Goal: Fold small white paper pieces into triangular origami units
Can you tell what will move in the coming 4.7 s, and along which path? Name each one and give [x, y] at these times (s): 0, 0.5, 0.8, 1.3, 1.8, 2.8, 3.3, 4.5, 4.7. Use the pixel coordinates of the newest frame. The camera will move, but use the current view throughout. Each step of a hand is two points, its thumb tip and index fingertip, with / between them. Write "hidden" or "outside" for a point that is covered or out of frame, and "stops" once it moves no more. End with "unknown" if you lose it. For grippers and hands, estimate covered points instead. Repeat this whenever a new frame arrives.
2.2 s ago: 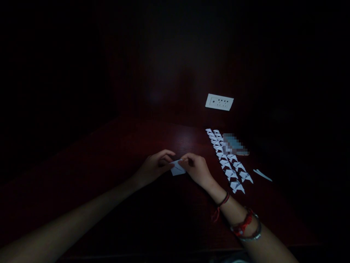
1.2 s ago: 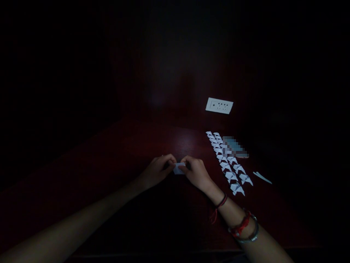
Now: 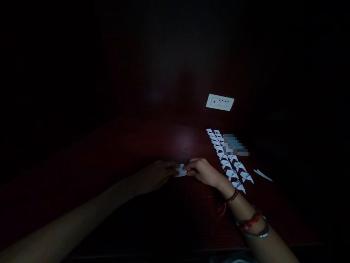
right hand: [188, 173]/[181, 172] [187, 168]/[183, 170] [188, 166]/[187, 170] [188, 167]/[187, 169] [188, 169]/[182, 171] [194, 165]/[186, 164] [185, 166]/[181, 162] [190, 171]/[185, 174] [190, 173]/[185, 176]

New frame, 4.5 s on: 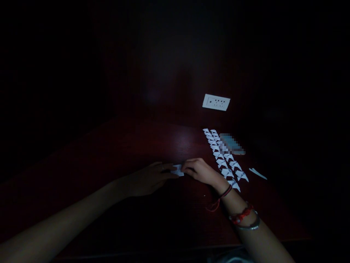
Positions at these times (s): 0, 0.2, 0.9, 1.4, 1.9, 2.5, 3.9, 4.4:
right hand: [186, 170]/[181, 173] [186, 172]/[181, 175] [187, 173]/[183, 175] [189, 168]/[182, 166] [185, 169]/[179, 168] [185, 169]/[181, 169] [185, 175]/[179, 176] [187, 177]/[183, 181]

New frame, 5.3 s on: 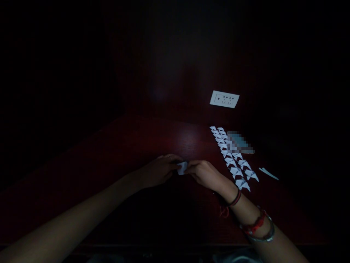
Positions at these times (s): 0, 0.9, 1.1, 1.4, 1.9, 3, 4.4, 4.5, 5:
small white folded paper square: [182, 168] [182, 169] [182, 170] [182, 169] [183, 169] [173, 157] [182, 162] [182, 164] [183, 170]
left hand: [171, 170]/[184, 169] [170, 171]/[182, 169] [170, 172]/[182, 171] [172, 173]/[184, 169] [172, 176]/[184, 173] [175, 161]/[178, 160] [176, 172]/[184, 167] [175, 171]/[183, 167] [172, 174]/[185, 170]
right hand: [192, 173]/[181, 175] [192, 176]/[185, 178] [193, 167]/[186, 166] [191, 173]/[186, 172] [191, 169]/[187, 169] [180, 164]/[179, 164] [187, 167]/[185, 165] [188, 166]/[185, 166] [189, 168]/[185, 169]

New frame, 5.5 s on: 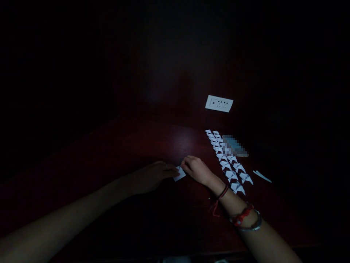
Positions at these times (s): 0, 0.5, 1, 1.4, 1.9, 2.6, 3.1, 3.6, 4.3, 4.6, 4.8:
left hand: [163, 177]/[182, 175] [164, 176]/[184, 174] [157, 171]/[179, 172] [158, 170]/[177, 172] [156, 170]/[176, 172] [160, 171]/[176, 171] [158, 170]/[175, 170] [166, 175]/[177, 171] [164, 176]/[178, 172] stops
right hand: [182, 165]/[183, 168] [182, 165]/[182, 166] [184, 172]/[176, 173] [184, 173]/[176, 173] [186, 173]/[177, 173] [186, 172]/[175, 172] [187, 168]/[177, 167] [184, 170]/[178, 167] [183, 167]/[182, 157] stops

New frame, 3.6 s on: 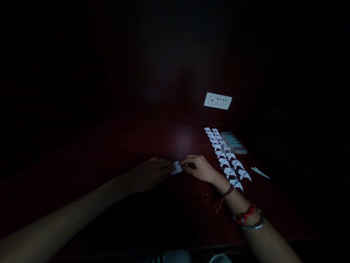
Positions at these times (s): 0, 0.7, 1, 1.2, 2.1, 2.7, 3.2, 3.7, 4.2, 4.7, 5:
left hand: [168, 174]/[178, 169] [165, 175]/[179, 171] [165, 175]/[179, 171] [164, 175]/[180, 171] [164, 174]/[180, 172] [163, 174]/[179, 170] [162, 174]/[180, 170] [160, 174]/[179, 168] [161, 174]/[178, 168] [164, 173]/[179, 169] [168, 172]/[182, 169]
right hand: [185, 168]/[179, 166] [184, 166]/[183, 156] [185, 166]/[183, 155] [185, 166]/[182, 155] [185, 170]/[180, 174] [186, 172]/[179, 176] [184, 172]/[177, 172] [186, 172]/[179, 173] [189, 171]/[185, 173] [187, 174]/[183, 176] [184, 172]/[181, 173]

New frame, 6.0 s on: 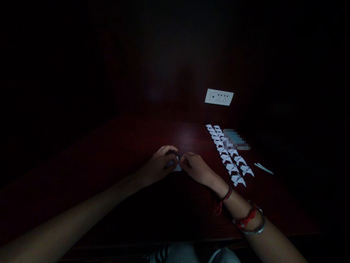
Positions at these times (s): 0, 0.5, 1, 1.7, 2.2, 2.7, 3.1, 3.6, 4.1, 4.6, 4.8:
left hand: [175, 165]/[178, 165] [176, 163]/[178, 164] [176, 164]/[179, 165] [173, 162]/[173, 161] [172, 165]/[175, 160] [174, 173]/[184, 169] stops
right hand: [183, 163]/[181, 166] [181, 164]/[181, 166] [180, 166]/[180, 164] [184, 166]/[182, 165] [184, 170]/[182, 161] [186, 170]/[183, 167] [187, 170]/[184, 169] [190, 165]/[187, 167] [189, 164]/[188, 166] [192, 168]/[186, 170] [191, 169]/[186, 170]

